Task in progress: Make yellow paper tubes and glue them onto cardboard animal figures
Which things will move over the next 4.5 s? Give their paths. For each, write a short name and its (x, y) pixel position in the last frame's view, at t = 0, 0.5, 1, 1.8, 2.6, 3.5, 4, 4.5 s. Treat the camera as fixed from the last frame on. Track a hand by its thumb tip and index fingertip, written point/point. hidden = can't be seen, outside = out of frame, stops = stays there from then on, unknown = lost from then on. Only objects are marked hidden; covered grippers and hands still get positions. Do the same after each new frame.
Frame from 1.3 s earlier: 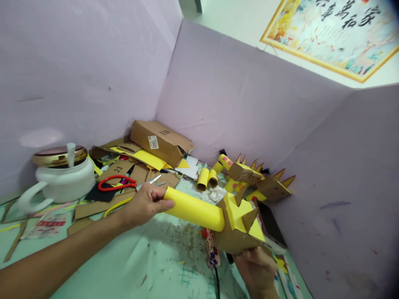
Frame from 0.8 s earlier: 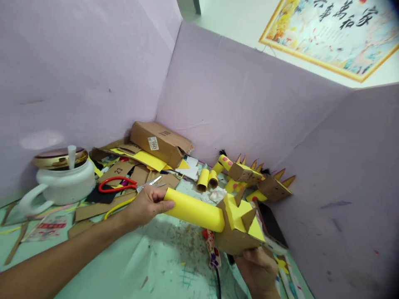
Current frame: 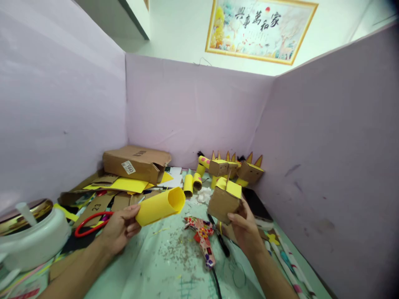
long yellow paper tube: (160, 207) (149, 192) (153, 191) (191, 221) (174, 214) (180, 221) (188, 208) (181, 210)
cardboard animal head with yellow top: (224, 202) (189, 174) (178, 190) stops
left hand: (143, 207)/(140, 210) (133, 201)/(130, 201) (135, 200)/(134, 202) (185, 244)/(181, 202) (170, 227)/(172, 207) (173, 236)/(178, 218) (168, 214)/(161, 200) (165, 212)/(164, 214)
right hand: (229, 210)/(232, 191) (188, 178)/(198, 170) (183, 185)/(194, 163) (177, 230)/(187, 208) (184, 227)/(193, 205) (190, 220)/(190, 216) (214, 201)/(207, 205) (194, 215)/(193, 211)

